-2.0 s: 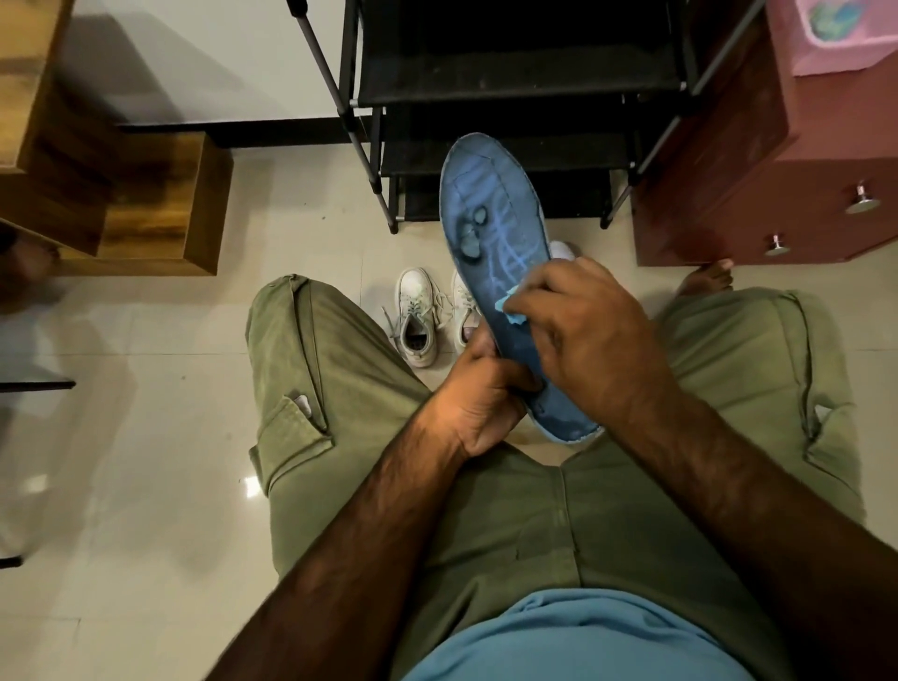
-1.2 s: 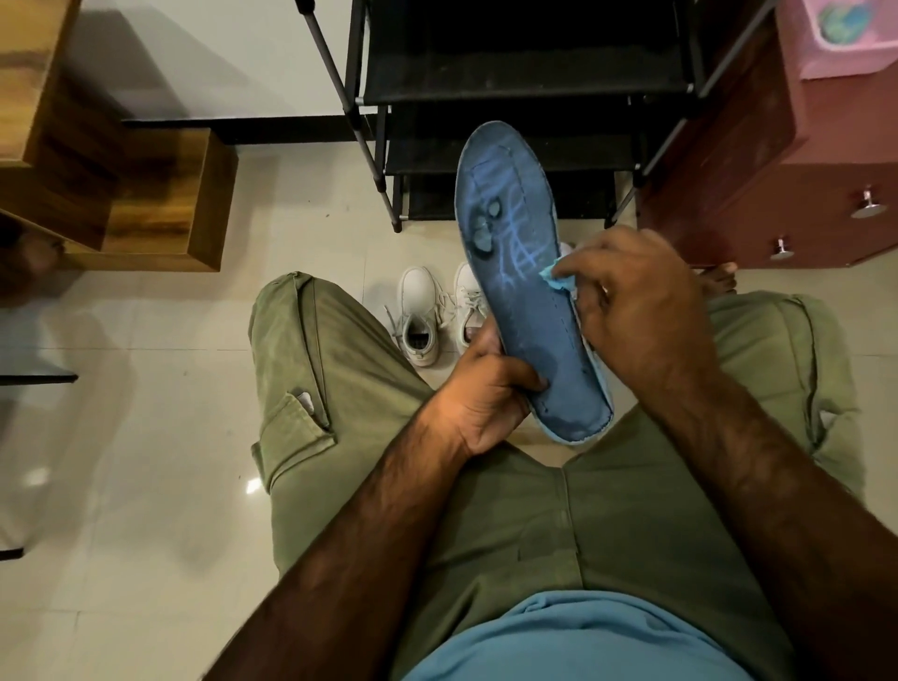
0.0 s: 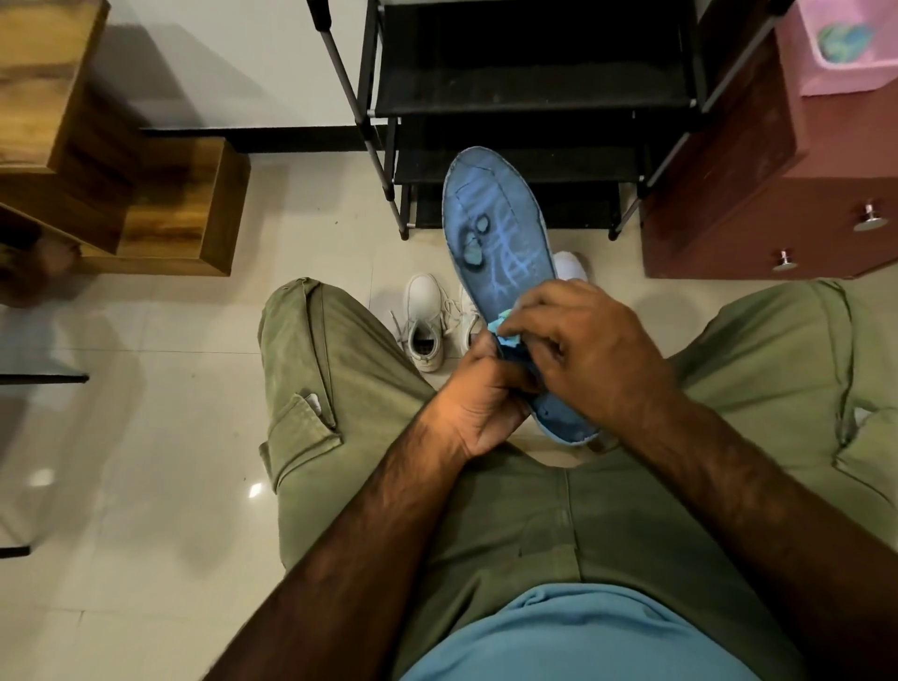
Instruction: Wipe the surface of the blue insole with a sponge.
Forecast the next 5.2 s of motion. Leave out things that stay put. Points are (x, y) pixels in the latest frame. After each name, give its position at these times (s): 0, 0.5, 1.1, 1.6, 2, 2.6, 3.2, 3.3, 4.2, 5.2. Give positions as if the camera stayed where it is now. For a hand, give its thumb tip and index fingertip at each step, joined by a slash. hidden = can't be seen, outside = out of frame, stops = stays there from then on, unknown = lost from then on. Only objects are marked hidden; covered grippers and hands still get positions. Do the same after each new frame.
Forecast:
blue insole with worn holes: (516, 292) (529, 292) (515, 287) (526, 291) (514, 289) (531, 298) (504, 304) (508, 305) (510, 311) (506, 312)
small light blue sponge: (505, 329) (521, 313) (496, 321) (524, 299) (514, 335) (544, 309) (519, 318) (526, 320) (492, 332) (489, 332)
left hand: (545, 392)/(558, 322) (550, 394)/(564, 306) (551, 385)/(559, 319) (549, 391)/(560, 311) (539, 388)/(555, 308) (526, 335)/(544, 314) (457, 295)/(504, 283) (457, 297)/(503, 280) (462, 288)/(525, 281) (455, 294)/(526, 283)
right hand: (531, 339)/(509, 328) (549, 318)/(524, 313) (520, 337)/(499, 328) (548, 306)/(530, 299) (537, 346)/(516, 339) (558, 314)/(544, 299) (537, 325)/(520, 309) (545, 328)/(525, 310) (503, 335)/(495, 322) (501, 334)/(497, 325)

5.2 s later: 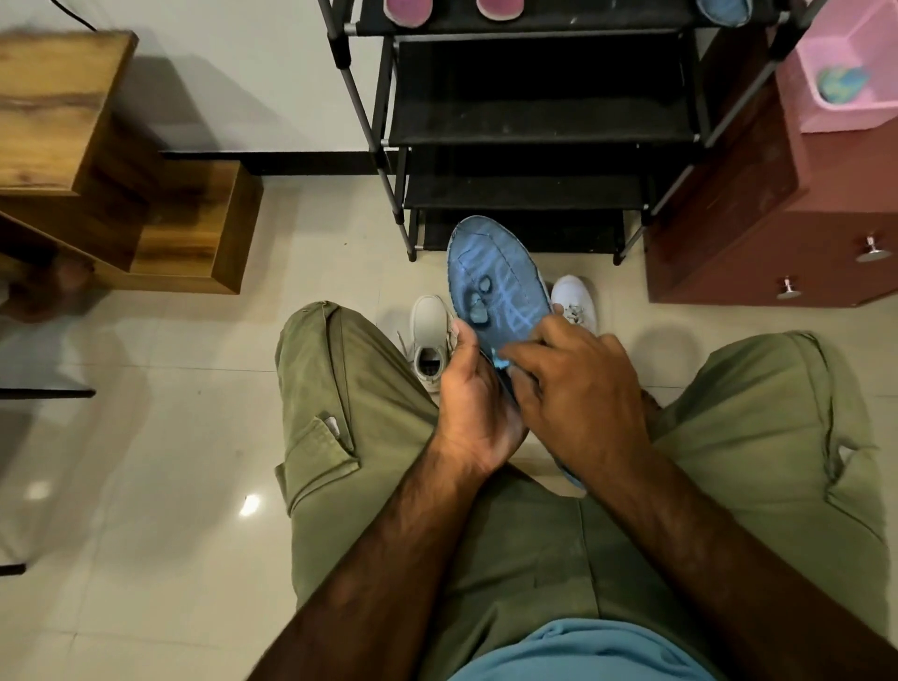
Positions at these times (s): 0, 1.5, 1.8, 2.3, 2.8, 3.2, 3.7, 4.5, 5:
blue insole with worn holes: (516, 341) (540, 349) (540, 350) (539, 354) (545, 352) (550, 353) (529, 344) (543, 356) (538, 356)
small light blue sponge: (501, 361) (553, 310) (548, 312) (535, 326) (538, 303) (547, 278) (505, 361) (495, 319) (491, 306)
left hand: (467, 323)/(536, 313) (501, 331)/(535, 324) (499, 331)/(536, 325) (502, 332)/(531, 331) (505, 331)/(535, 328) (508, 329)/(541, 324) (477, 316)/(545, 319) (495, 324)/(538, 323) (493, 320)/(540, 322)
right hand: (513, 364)/(508, 354) (569, 309)/(562, 297) (562, 310)/(554, 299) (540, 320)/(532, 310) (540, 290)/(536, 280) (550, 268)/(545, 259) (511, 362)/(505, 345) (497, 310)/(494, 298) (488, 295)/(494, 285)

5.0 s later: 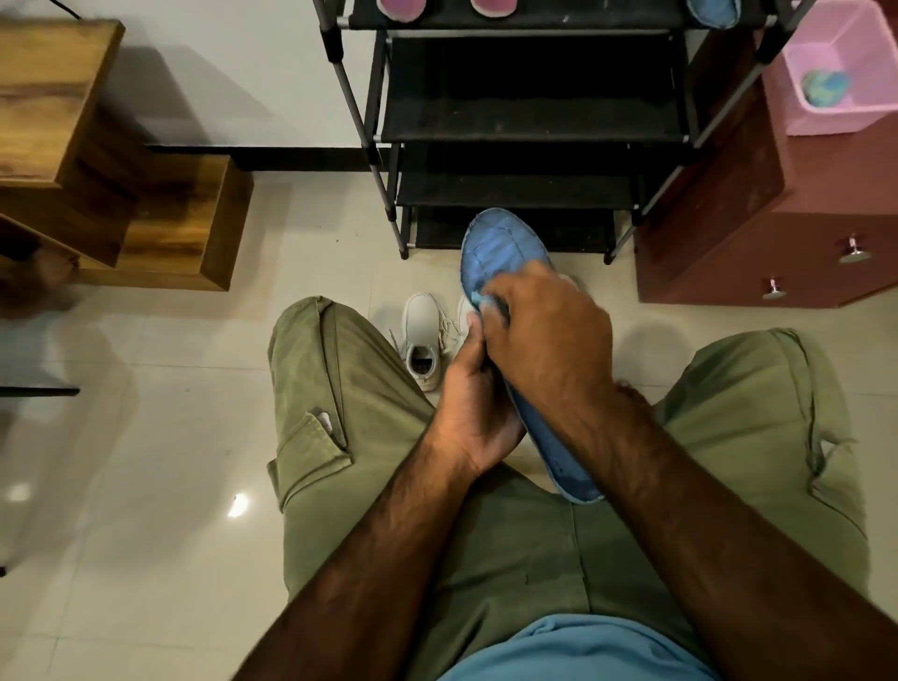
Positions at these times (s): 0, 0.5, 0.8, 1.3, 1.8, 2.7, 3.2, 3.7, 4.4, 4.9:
blue insole with worn holes: (530, 351) (517, 338) (532, 351) (531, 356) (537, 356) (534, 355) (501, 339) (473, 300) (466, 318) (465, 323)
small light blue sponge: (484, 300) (501, 361) (509, 309) (502, 339) (508, 312) (509, 317) (547, 301) (527, 307) (532, 321) (545, 318)
left hand: (486, 315)/(532, 318) (474, 310)/(529, 311) (505, 336)/(538, 313) (531, 403)/(530, 309) (533, 408)/(537, 314) (529, 405)/(535, 316) (469, 294)/(525, 299) (500, 325)/(515, 325) (511, 323)/(532, 322) (512, 325)/(525, 322)
right hand: (481, 289)/(487, 280) (500, 357)/(494, 340) (517, 314)/(514, 302) (508, 342)/(506, 331) (518, 314)/(511, 306) (517, 316)/(507, 304) (549, 303)/(543, 289) (525, 312)/(526, 300) (539, 325)/(537, 304) (554, 317)/(553, 297)

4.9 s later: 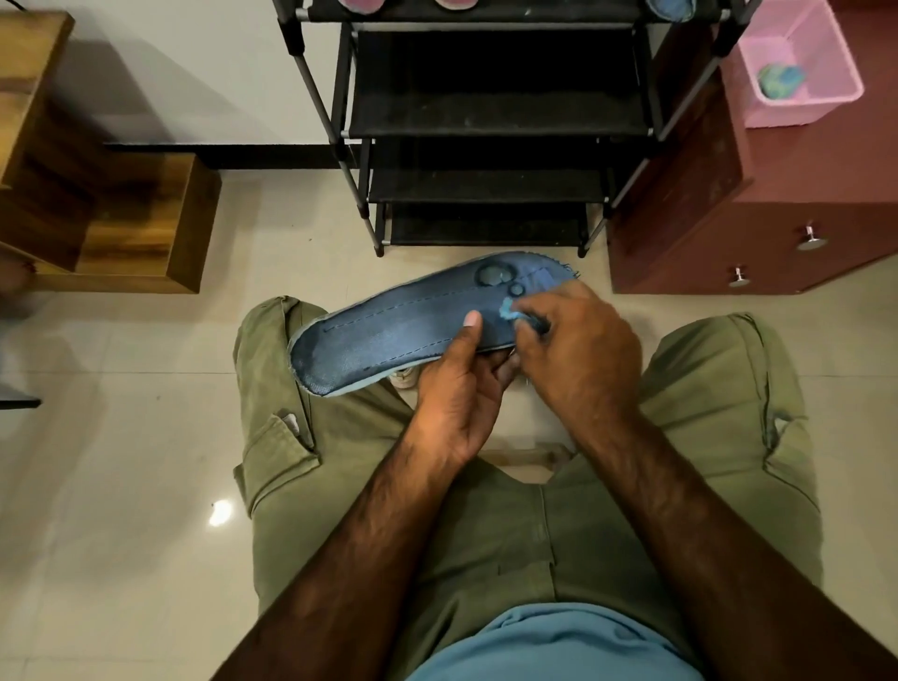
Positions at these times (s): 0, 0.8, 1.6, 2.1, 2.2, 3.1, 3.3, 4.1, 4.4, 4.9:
blue insole with worn holes: (435, 319) (432, 312) (422, 300) (419, 308) (420, 309) (419, 308) (417, 307) (404, 305) (389, 305) (387, 309)
small light blue sponge: (514, 312) (519, 313) (507, 308) (521, 337) (526, 349) (532, 338) (520, 356) (539, 321) (568, 290) (524, 324)
left hand: (481, 320)/(495, 316) (484, 322)/(489, 313) (495, 340)/(496, 316) (490, 339)/(489, 317) (491, 340)/(490, 318) (494, 342)/(493, 322) (492, 341)/(493, 324) (501, 339)/(495, 318) (492, 330)/(478, 309) (489, 335)/(483, 315)
right hand: (522, 310)/(521, 291) (526, 317)/(525, 295) (527, 305)/(506, 295) (548, 345)/(526, 329) (549, 355)/(525, 338) (552, 345)/(530, 323) (537, 369)/(518, 344) (549, 325)/(538, 303) (574, 297)/(570, 274) (528, 323)/(525, 305)

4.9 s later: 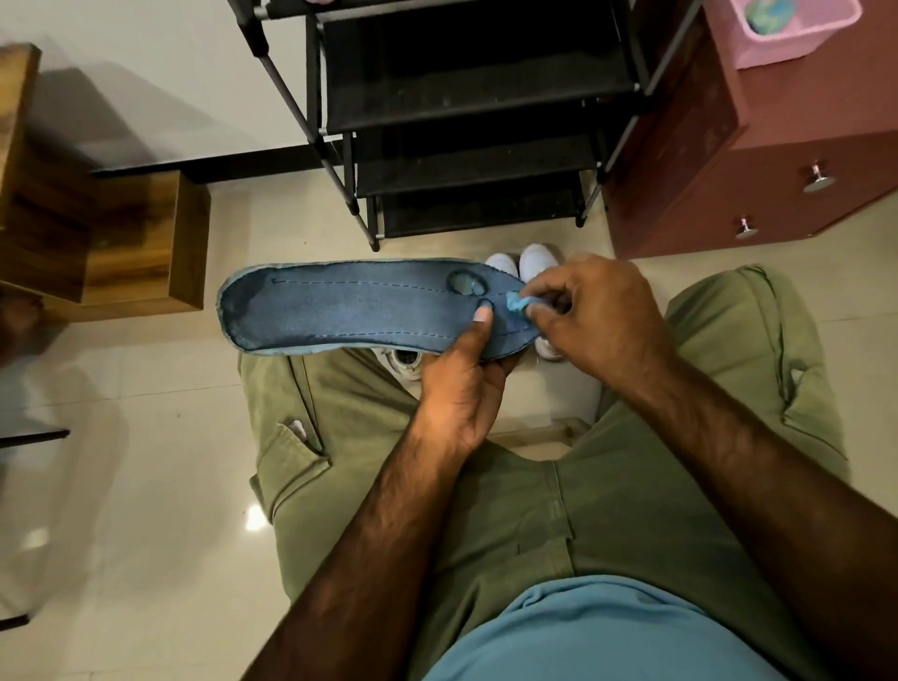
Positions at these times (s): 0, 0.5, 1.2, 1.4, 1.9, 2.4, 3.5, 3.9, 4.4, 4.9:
blue insole with worn holes: (383, 305) (380, 305) (375, 306) (372, 306) (374, 307) (385, 299) (435, 256) (451, 275) (461, 269) (469, 277)
small light blue sponge: (522, 303) (521, 297) (516, 316) (504, 331) (508, 302) (503, 312) (518, 308) (489, 380) (475, 360) (466, 383)
left hand: (488, 319)/(481, 299) (484, 318)/(476, 300) (481, 317)/(476, 297) (478, 317)/(474, 297) (478, 315)/(477, 295) (487, 319)/(483, 300) (475, 302)/(502, 298) (449, 290)/(500, 296) (427, 289)/(499, 297) (439, 289)/(513, 303)
right hand: (526, 303)/(521, 284) (527, 299)/(522, 282) (526, 318)/(516, 300) (517, 332)/(505, 314) (515, 303)/(506, 286) (516, 306)/(507, 293) (520, 318)/(510, 290) (480, 396)/(480, 378) (485, 375)/(460, 341) (479, 378)/(458, 373)

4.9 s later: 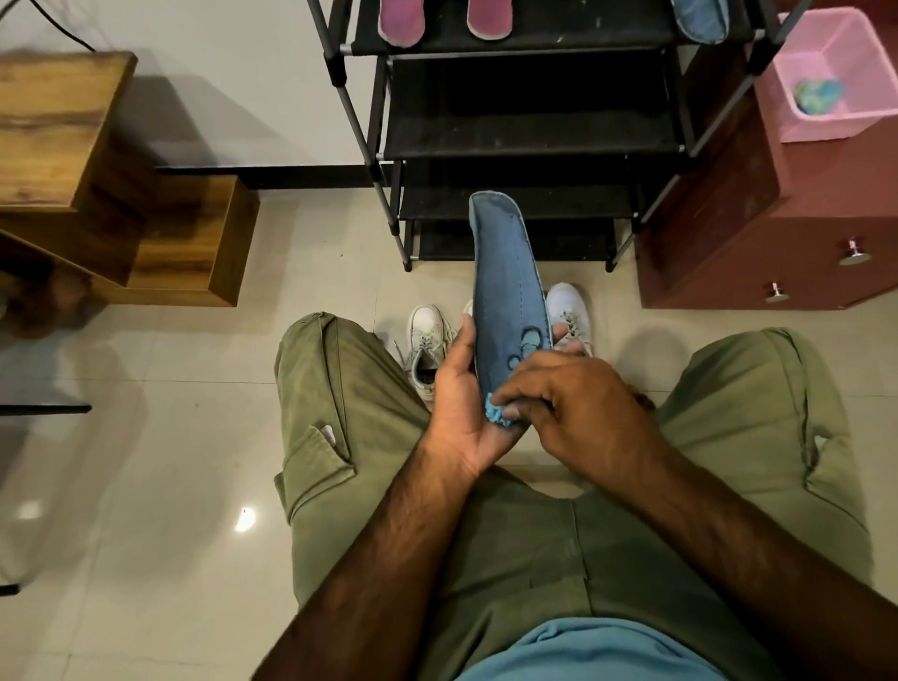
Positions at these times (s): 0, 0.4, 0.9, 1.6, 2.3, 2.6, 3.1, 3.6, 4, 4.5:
blue insole with worn holes: (509, 309) (498, 307) (512, 295) (504, 363) (507, 365) (517, 361) (504, 352) (505, 386) (477, 456) (484, 464)
small light blue sponge: (497, 410) (487, 395) (526, 345) (506, 419) (476, 362) (533, 313) (527, 363) (529, 342) (478, 419) (496, 368)
left hand: (481, 316)/(547, 339) (471, 318)/(530, 333) (484, 337)/(526, 328) (479, 333)/(538, 332) (472, 327)/(525, 330) (494, 361)/(532, 347) (481, 355)/(515, 344) (481, 339)/(519, 341) (490, 340)/(525, 335) (498, 361)/(516, 329)
right hand: (510, 407)/(491, 399) (498, 390)/(480, 385) (534, 348)/(528, 334) (503, 417)/(497, 405) (476, 359)/(474, 344) (534, 309)/(533, 298) (524, 372)/(528, 355) (524, 338)/(527, 327) (476, 422)/(475, 403) (494, 364)/(491, 352)

